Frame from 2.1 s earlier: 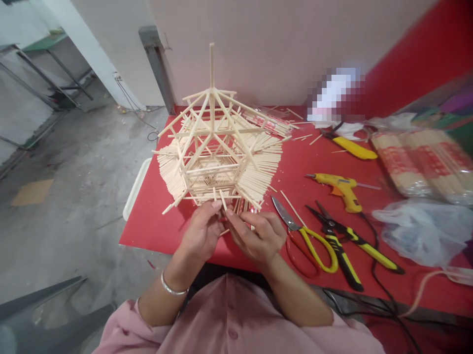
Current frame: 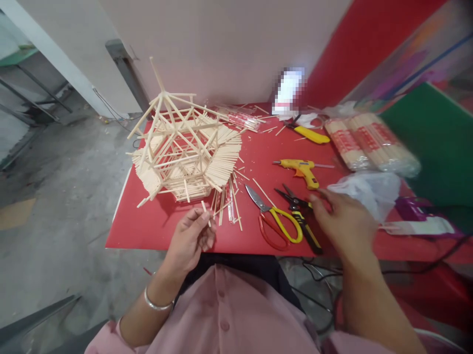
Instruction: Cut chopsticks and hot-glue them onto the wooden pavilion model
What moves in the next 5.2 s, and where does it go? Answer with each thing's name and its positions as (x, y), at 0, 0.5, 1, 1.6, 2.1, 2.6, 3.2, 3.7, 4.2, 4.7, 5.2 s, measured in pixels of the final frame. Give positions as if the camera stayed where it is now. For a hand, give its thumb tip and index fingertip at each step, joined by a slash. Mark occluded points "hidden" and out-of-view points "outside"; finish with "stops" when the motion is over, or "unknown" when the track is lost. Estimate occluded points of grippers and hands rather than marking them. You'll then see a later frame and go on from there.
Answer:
yellow hot glue gun: (302, 169) hidden hidden (232, 213) (234, 202) (234, 180) (216, 174) (207, 173) (206, 174) (207, 174) (210, 182)
short cut chopstick piece: (206, 213) (205, 217) (201, 212) (193, 201) (187, 194) (188, 197) (201, 202) (203, 204) (203, 205) (203, 206) (208, 205)
left hand: (210, 212)/(208, 220) (207, 219)/(204, 227) (205, 216)/(205, 220) (202, 220)/(199, 219) (197, 220)/(195, 220) (193, 215)/(193, 222) (200, 209)/(201, 223) (204, 211)/(204, 223) stops

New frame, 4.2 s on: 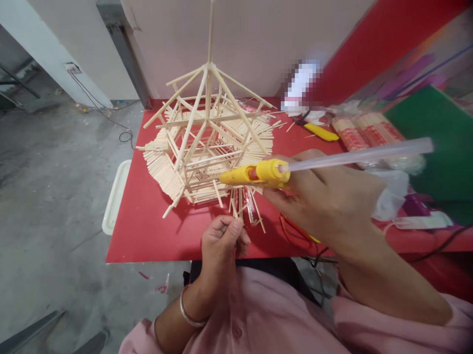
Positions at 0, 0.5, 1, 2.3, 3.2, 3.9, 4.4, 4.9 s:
yellow hot glue gun: (260, 175) (260, 175) (265, 185) (270, 187) (312, 182) (294, 191) (286, 200) (288, 200)
short cut chopstick piece: (235, 209) (236, 211) (240, 209) (229, 209) (220, 191) stops
left hand: (240, 218)/(237, 230) (241, 220)/(240, 231) (240, 221)/(238, 232) (235, 217)/(235, 230) (232, 199)/(224, 215) (227, 195)/(227, 203) (225, 197)/(222, 205) (226, 196)/(221, 206)
right hand: (266, 180)/(276, 171) (266, 178)/(276, 169) (267, 185)/(274, 167) (271, 190)/(282, 174) (292, 194)/(312, 196) (293, 195)/(300, 195) (296, 202)/(304, 199) (237, 204)/(220, 182)

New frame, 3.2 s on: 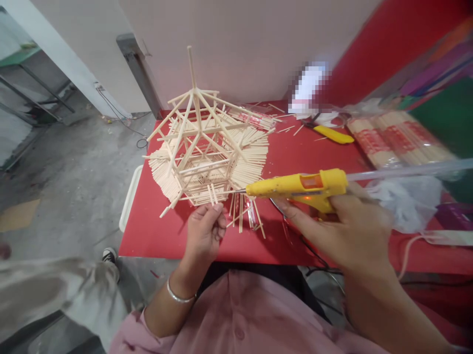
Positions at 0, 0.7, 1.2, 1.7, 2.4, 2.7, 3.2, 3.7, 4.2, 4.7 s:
yellow hot glue gun: (303, 188) (297, 197) (287, 206) stops
left hand: (223, 203)/(218, 218) (219, 199)/(220, 206) (218, 201)/(216, 208) (219, 200)/(215, 209) (218, 200)/(216, 208) (221, 200)/(216, 206) (210, 196)/(216, 208) (212, 197)/(211, 210) (227, 221)/(223, 229) (229, 226)/(231, 221)
right hand: (281, 200)/(303, 202) (295, 201)/(304, 201) (296, 208)/(306, 205) (230, 208)/(216, 187) (226, 206)/(213, 190) (226, 206)/(212, 190) (222, 219)/(220, 209) (220, 214)/(218, 213) (253, 226)/(251, 225) (281, 208)/(276, 209)

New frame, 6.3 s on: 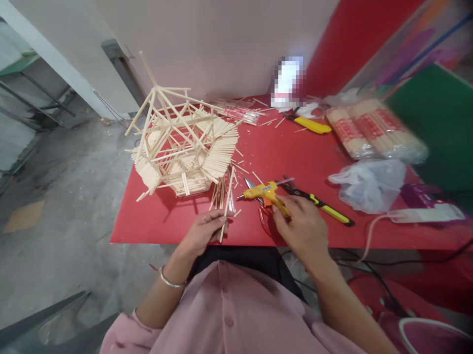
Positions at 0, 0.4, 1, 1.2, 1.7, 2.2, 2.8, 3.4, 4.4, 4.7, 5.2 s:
short cut chopstick piece: hidden hidden hidden hidden hidden hidden (233, 198) (219, 227) (207, 210) (199, 193) (191, 182)
long wooden chopstick: (227, 205) (234, 197) (223, 198) hidden hidden hidden hidden hidden hidden hidden hidden
left hand: (229, 217)/(233, 216) (223, 211)/(222, 222) (214, 204)/(210, 199) (220, 202)/(216, 200) (252, 164)/(253, 166) (270, 207)/(264, 219) (204, 220)/(201, 223) (219, 233)/(220, 239) (202, 212)/(200, 203) (181, 197)/(196, 201) (190, 183)/(198, 188)
right hand: (275, 207)/(277, 197) (306, 202)/(316, 194) (307, 214)/(315, 197) (306, 222)/(312, 197) (311, 218)/(318, 197) (268, 212)/(260, 198) (245, 202)/(244, 199) (221, 211)/(219, 199) (221, 227)/(212, 225) (208, 213)/(199, 210) (204, 200)/(191, 194)

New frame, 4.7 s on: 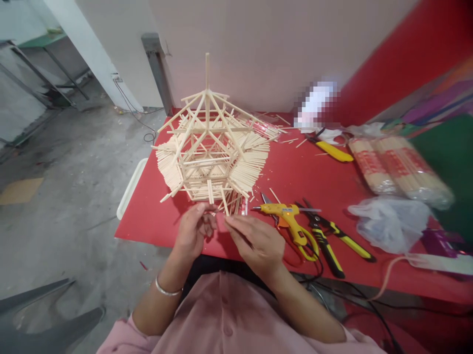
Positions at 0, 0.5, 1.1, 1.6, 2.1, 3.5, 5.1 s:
short cut chopstick piece: (225, 204) (218, 190) (218, 192) (222, 202) (222, 215) hidden hidden
left hand: (204, 204)/(216, 209) (216, 191)/(221, 197) (218, 191)/(223, 197) (214, 204)/(226, 209) (223, 223)/(220, 226) (217, 221)/(216, 224) (223, 236)/(220, 241)
right hand: (231, 226)/(225, 222) (228, 212)/(217, 203) (228, 213)/(217, 203) (231, 226)/(222, 217) (234, 242)/(223, 234) (322, 244)/(318, 237) unknown

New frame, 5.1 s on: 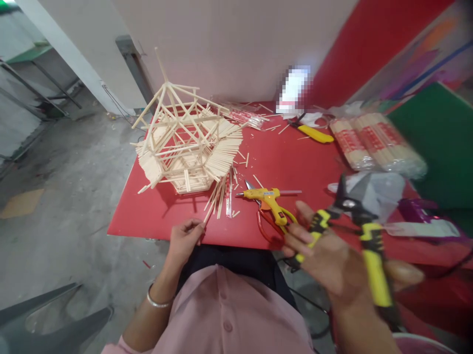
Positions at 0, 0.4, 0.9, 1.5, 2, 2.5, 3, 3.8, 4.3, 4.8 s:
black and yellow snips: hidden (247, 228) (223, 243) (247, 230) (248, 221) (245, 219) (244, 220) (242, 222) (238, 230) (237, 229)
long wooden chopstick: (214, 204) (219, 217) (214, 232) (206, 229) (200, 219) (198, 218) stops
left hand: (205, 223)/(204, 229) (202, 248)/(199, 252) (208, 238)/(214, 240) (206, 225)/(206, 223) (201, 206)/(200, 210) (199, 201)/(198, 208) (197, 197)/(197, 205) (196, 193)/(198, 197) (194, 192)/(195, 199) (194, 193)/(195, 199)

